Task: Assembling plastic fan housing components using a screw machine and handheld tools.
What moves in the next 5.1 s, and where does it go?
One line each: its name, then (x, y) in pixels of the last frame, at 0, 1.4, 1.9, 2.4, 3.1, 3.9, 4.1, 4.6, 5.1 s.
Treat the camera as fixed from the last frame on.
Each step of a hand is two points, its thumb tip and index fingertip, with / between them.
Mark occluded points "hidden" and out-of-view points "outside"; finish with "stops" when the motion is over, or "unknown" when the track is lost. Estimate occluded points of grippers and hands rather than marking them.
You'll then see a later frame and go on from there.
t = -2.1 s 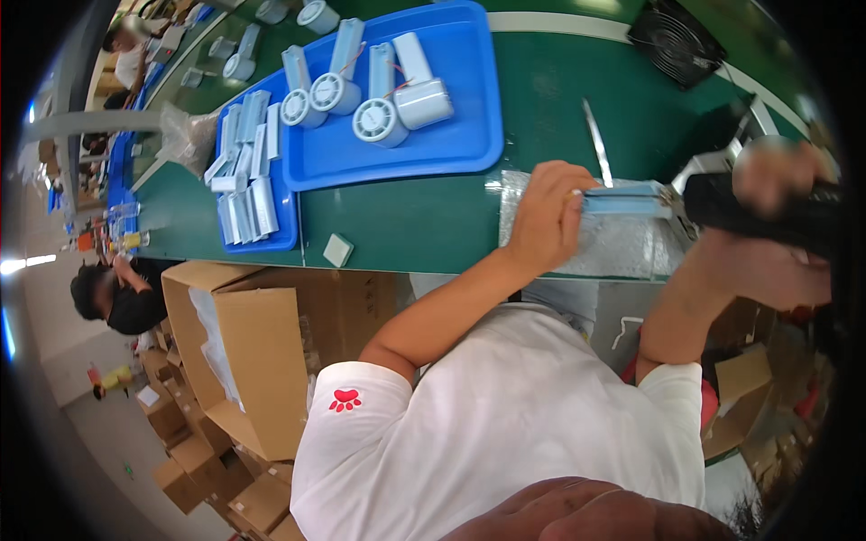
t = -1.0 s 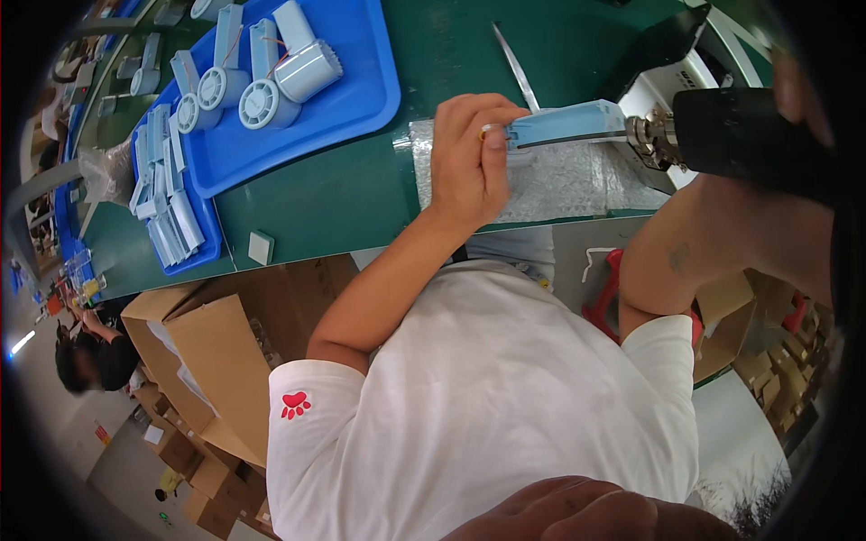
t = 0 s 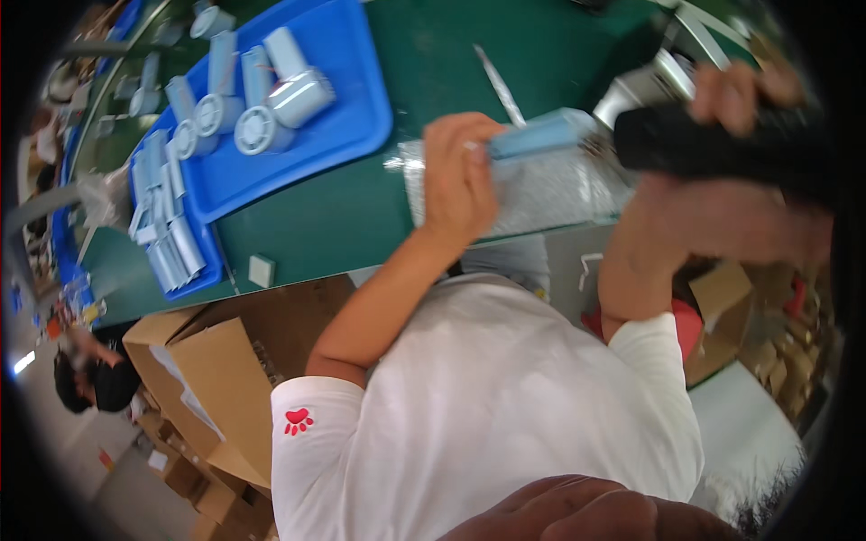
black electric screwdriver: (710, 143) (806, 157) (832, 226) (824, 253) (797, 247) (779, 184) (757, 147) (741, 136) (738, 145)
light blue fan housing: (530, 141) (518, 137) (505, 145) (474, 146) (490, 137) (520, 136) (535, 144) (545, 149) (532, 149)
left hand: (486, 145)/(503, 137) (456, 140)/(476, 127) (434, 145)/(455, 134) (404, 155)/(416, 130) (429, 146)/(448, 133) (481, 139)/(499, 130) (493, 148)/(507, 136) (497, 152)/(510, 135) (489, 146)/(507, 136)

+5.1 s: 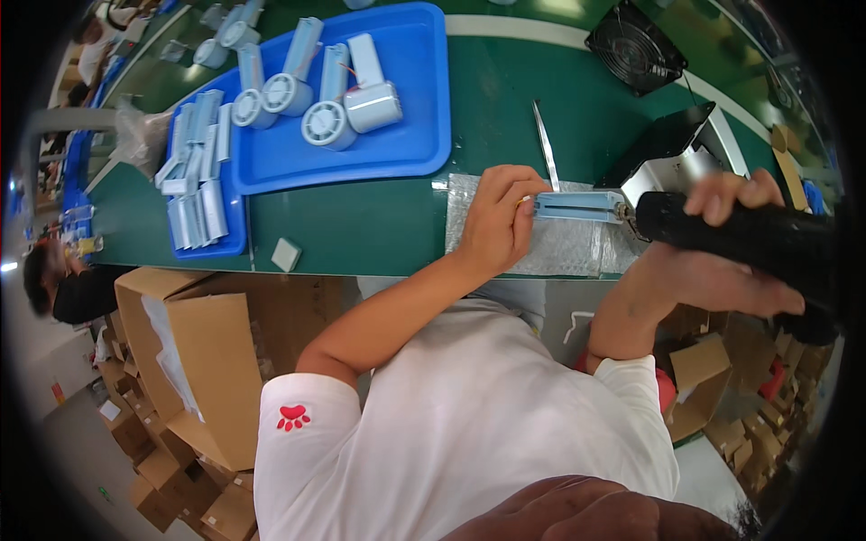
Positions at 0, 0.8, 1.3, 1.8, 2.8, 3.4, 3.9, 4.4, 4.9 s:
black electric screwdriver: (731, 233) (800, 209) stops
light blue fan housing: (566, 207) outside stops
light blue fan housing: hidden outside outside (238, 68) (274, 154) stops
light blue fan housing: hidden outside outside outside (414, 41) (377, 41) (329, 44) stops
light blue fan housing: hidden hidden hidden hidden (214, 42) (259, 28) (192, 108) (239, 136) (242, 132)
light blue fan housing: hidden hidden hidden hidden (249, 22) (281, 15) (275, 20) (328, 55) (332, 42)
left hand: (528, 196)/(544, 190) outside outside (245, 62)/(228, 61) (234, 96)/(224, 91) (275, 45)/(269, 23) (227, 108)/(201, 101) (268, 139)/(244, 123) (269, 127)/(243, 115)
right hand: (794, 334)/(762, 196) (791, 186)/(824, 227) outside outside (395, 61)/(417, 22) (288, 31)/(284, 1) (288, 37)/(271, 6) (339, 73)/(323, 32) (341, 65)/(323, 23)

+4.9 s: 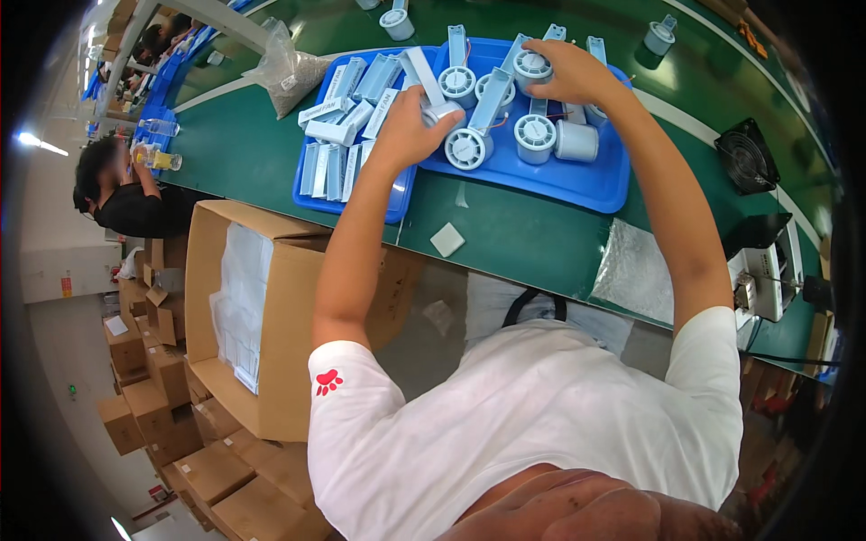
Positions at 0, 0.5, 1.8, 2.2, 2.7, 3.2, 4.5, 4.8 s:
light blue fan housing: (396, 22) (402, 20) (602, 174) (609, 176) stops
clear plastic bag of screws: (287, 74) (287, 74) (287, 74) (307, 59) (287, 79) (215, 62) (774, 371) (789, 362)
left hand: (460, 116)/(425, 93) (416, 24)/(384, 15) (599, 192)/(608, 149) (308, 39)/(287, 38) (264, 55)/(263, 56) (163, 33)/(163, 27) (775, 365)/(773, 343) (791, 342)/(786, 334)
right hand: (536, 89)/(526, 45) (558, 117)/(531, 54) (618, 269)/(624, 240) (628, 276)/(632, 251) (564, 268)/(562, 239) (542, 304)/(535, 275) (760, 401)/(772, 385) (778, 387)/(791, 390)

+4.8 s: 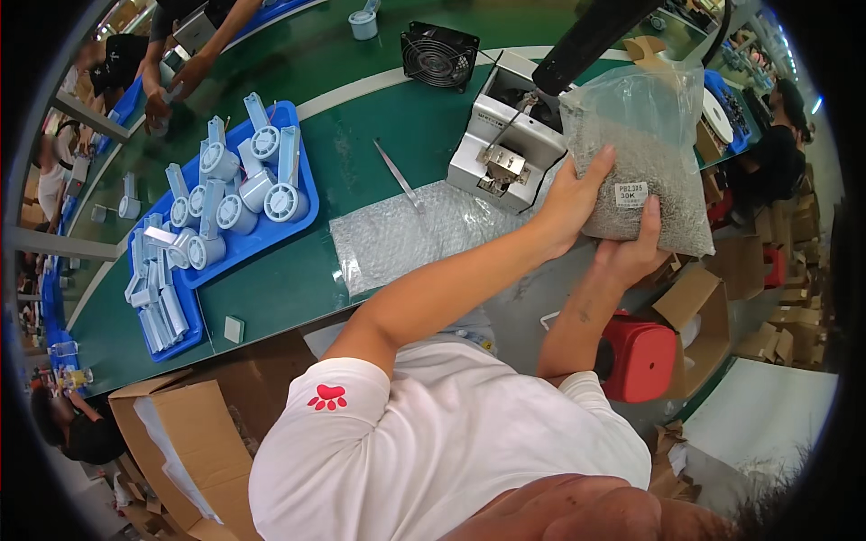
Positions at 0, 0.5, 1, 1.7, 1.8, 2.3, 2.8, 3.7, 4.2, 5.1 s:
clear plastic bag of screws: (637, 166) (637, 146) (627, 149) (624, 151) (627, 152) (631, 159) (628, 162) (613, 147) (618, 143) (628, 142)
left hand: (609, 148)/(610, 148) (618, 138)/(629, 137) (601, 126)/(618, 142) (572, 123)/(608, 150) (573, 124)/(609, 151) (583, 132)/(598, 146) (571, 137)/(589, 146) (615, 155)/(604, 152) (639, 165)/(612, 141) (633, 175)/(605, 121)
right hand: (650, 200)/(677, 185) (662, 177)/(689, 167) (658, 182)/(672, 167) (659, 188)/(656, 168) (659, 190)/(659, 170) (663, 196)/(659, 177) (656, 205)/(656, 184) (639, 201)/(624, 173) (643, 202)/(626, 170) (638, 195)/(619, 159)

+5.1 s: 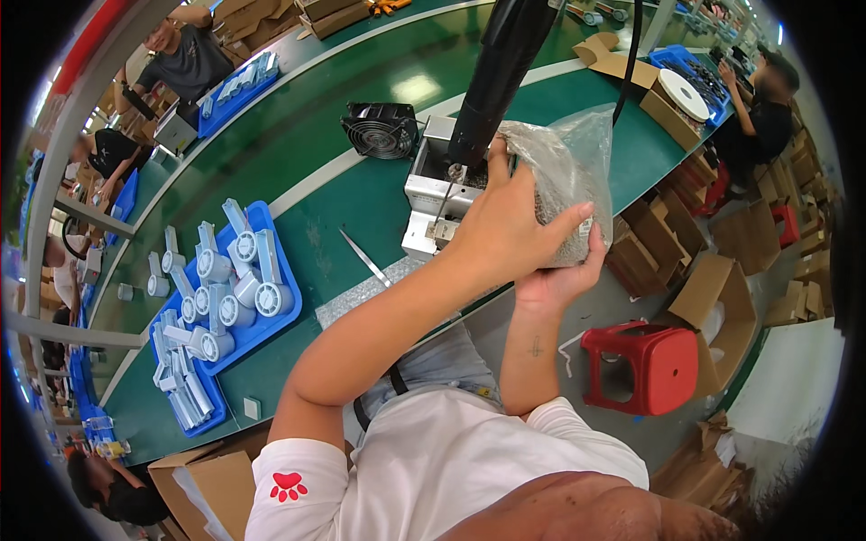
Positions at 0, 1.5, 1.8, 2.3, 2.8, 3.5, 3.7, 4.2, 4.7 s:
clear plastic bag of screws: (564, 183) (583, 207) (591, 229) (568, 305) (398, 406) (196, 454) (153, 458) (115, 389) (136, 354)
left hand: (580, 215)/(545, 161) (607, 257)/(572, 169) (644, 286)/(624, 139) (531, 297)/(575, 334) (304, 503)/(321, 474) (126, 461)/(150, 458) (112, 449)/(134, 447) (89, 379)/(102, 377) (120, 365)/(129, 364)
right hand: (600, 227)/(576, 191) (611, 253)/(587, 209) (623, 283)/(601, 230) (585, 346)/(573, 281) (397, 310)/(343, 336) (219, 388)/(221, 442) (180, 371)/(193, 408) (112, 360)/(127, 354) (115, 336)/(126, 330)

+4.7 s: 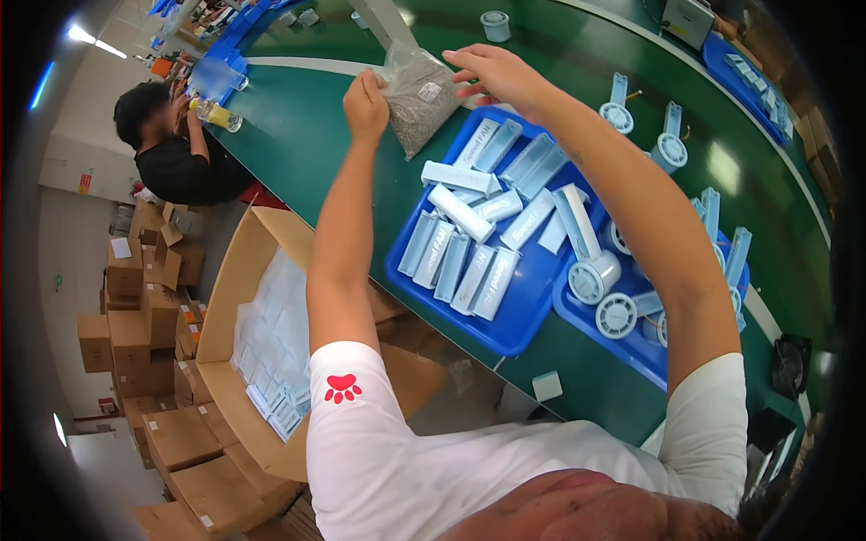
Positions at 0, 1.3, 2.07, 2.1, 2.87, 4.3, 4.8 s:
clear plastic bag of screws: (419, 95) (440, 99) stops
left hand: (371, 73)/(382, 83) (671, 467)/(677, 466) (701, 447)/(703, 440) (699, 447)/(701, 440) (664, 472)/(674, 470) (730, 451)/(733, 446) (757, 465)/(765, 463)
right hand: (446, 56)/(453, 63) (725, 509)/(729, 507) (736, 521)/(736, 520) (732, 534)/(733, 534) (676, 481)/(684, 479) unknown

